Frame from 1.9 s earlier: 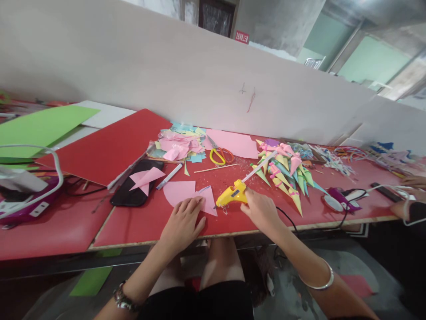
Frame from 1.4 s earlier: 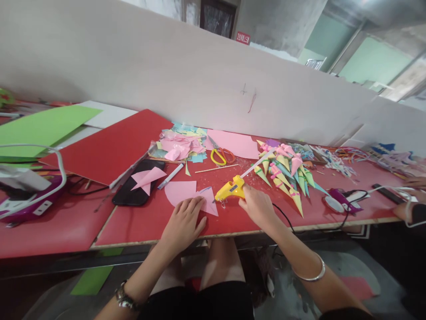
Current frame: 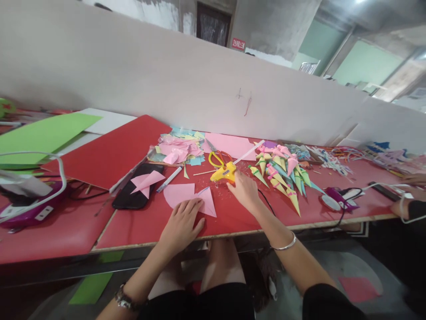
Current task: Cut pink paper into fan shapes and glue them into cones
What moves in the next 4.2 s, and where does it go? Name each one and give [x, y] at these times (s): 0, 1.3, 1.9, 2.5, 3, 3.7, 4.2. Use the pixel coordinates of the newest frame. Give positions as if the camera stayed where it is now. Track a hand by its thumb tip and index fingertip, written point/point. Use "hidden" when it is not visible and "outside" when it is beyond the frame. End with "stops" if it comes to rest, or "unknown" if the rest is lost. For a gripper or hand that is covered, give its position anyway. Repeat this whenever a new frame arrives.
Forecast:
yellow hot glue gun: [226, 172] [236, 195] [235, 196] [234, 193] [233, 189] [230, 181] [240, 169]
left hand: [202, 218]/[204, 203] [197, 204]/[200, 198] [197, 204]/[200, 198] [197, 205]/[199, 198] [198, 204]/[200, 198] [198, 204]/[200, 198] [196, 205]/[194, 193]
right hand: [232, 182]/[234, 176] [242, 205]/[242, 196] [244, 205]/[243, 199] [244, 202]/[242, 198] [244, 198]/[241, 193] [240, 189]/[238, 184] [241, 179]/[243, 172]

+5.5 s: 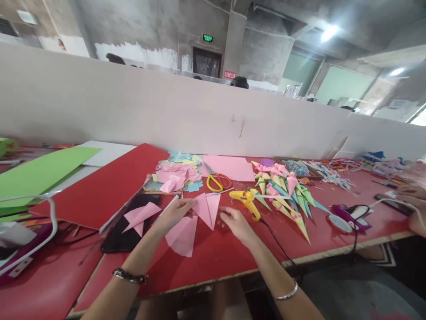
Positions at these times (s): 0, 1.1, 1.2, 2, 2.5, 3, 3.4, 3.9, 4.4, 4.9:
pink paper cone piece: [207, 208] [204, 190] [205, 189] [201, 193] [204, 193] stops
left hand: [199, 201]/[193, 212] [193, 196]/[193, 185] [192, 197]/[195, 186] [198, 195]/[199, 200] [193, 192]/[193, 197] [192, 192]/[190, 195] [190, 191]/[188, 195] [187, 191]/[181, 200] [187, 189]/[182, 199] [193, 192]/[190, 197]
right hand: [219, 213]/[214, 210] [205, 192]/[206, 197] [206, 192]/[207, 197] [202, 197]/[201, 202] [203, 197]/[201, 205] [203, 198]/[202, 205] [203, 197]/[203, 207] stops

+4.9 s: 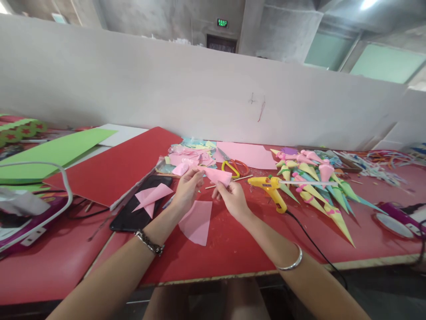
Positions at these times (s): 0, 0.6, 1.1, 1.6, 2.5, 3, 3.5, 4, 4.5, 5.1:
pink paper cone piece: [218, 176] [218, 179] [213, 178] [207, 177] [205, 187] [205, 188] [206, 186] [205, 187] [211, 193] [210, 187]
left hand: [206, 172]/[202, 177] [221, 180]/[217, 186] [210, 176]/[209, 176] [207, 173]/[204, 179] [197, 164]/[199, 171] [191, 160]/[191, 169] [188, 161]/[185, 175] [184, 159]/[187, 178] [214, 182]/[209, 188] [199, 171]/[188, 186]
right hand: [216, 181]/[214, 190] [223, 176]/[219, 190] [218, 180]/[216, 189] [214, 185]/[216, 196] [213, 194]/[223, 201] [213, 195]/[221, 202] [214, 192]/[219, 201] [215, 193]/[222, 200] [215, 188]/[218, 196] [219, 182]/[225, 194]

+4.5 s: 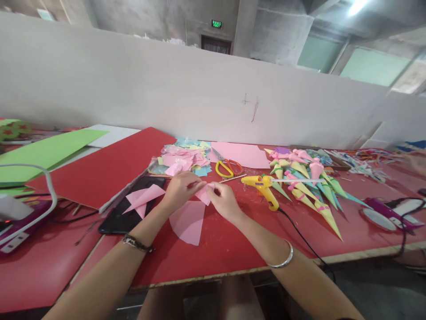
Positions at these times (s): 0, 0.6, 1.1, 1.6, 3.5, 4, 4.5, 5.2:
pink paper cone piece: [204, 193] [203, 188] [200, 188] [201, 189] [195, 190] [197, 188] [191, 174] [186, 171]
left hand: [207, 183]/[202, 188] [192, 172]/[180, 187] [188, 167]/[181, 185] [174, 162]/[175, 174] [194, 176]/[189, 188] [195, 177]/[192, 188] [188, 174]/[188, 172] [187, 174]/[187, 173]

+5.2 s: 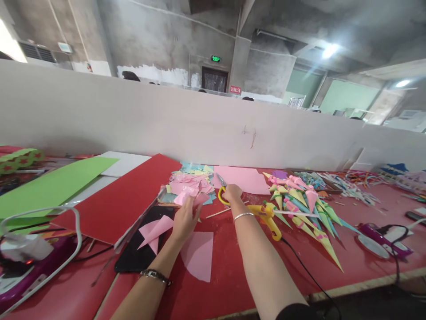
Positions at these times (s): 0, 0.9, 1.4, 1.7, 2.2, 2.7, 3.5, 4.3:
pink paper cone piece: [198, 200] [201, 195] [198, 195] [199, 198] [203, 196] [207, 204] [203, 213] [198, 216]
yellow and red scissors: [223, 189] [244, 230] [240, 242] [239, 241] [242, 246] [242, 241] [240, 249] [239, 257]
left hand: [199, 204]/[198, 202] [203, 194]/[199, 205] [195, 194]/[194, 203] [199, 198]/[196, 207] [203, 199]/[190, 212] [209, 204]/[194, 215] [212, 212]/[199, 222] [205, 213]/[195, 229]
right hand: [221, 192]/[225, 190] [236, 252]/[235, 243] [234, 265]/[237, 245] [231, 267]/[234, 243] [233, 259]/[244, 257] [234, 254]/[243, 248] [231, 254]/[247, 266] [231, 270]/[242, 267]

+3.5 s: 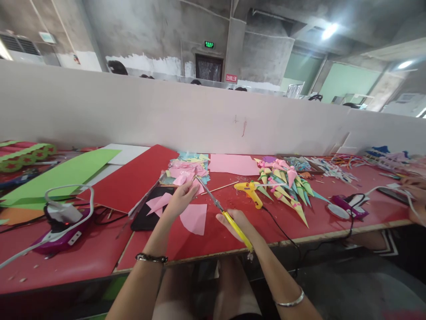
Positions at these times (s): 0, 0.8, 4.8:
left hand: [200, 185]/[191, 193] [195, 186]/[187, 197] [185, 218]/[191, 206]
right hand: [217, 216]/[229, 224] [216, 226]/[225, 225] [232, 220]/[229, 209]

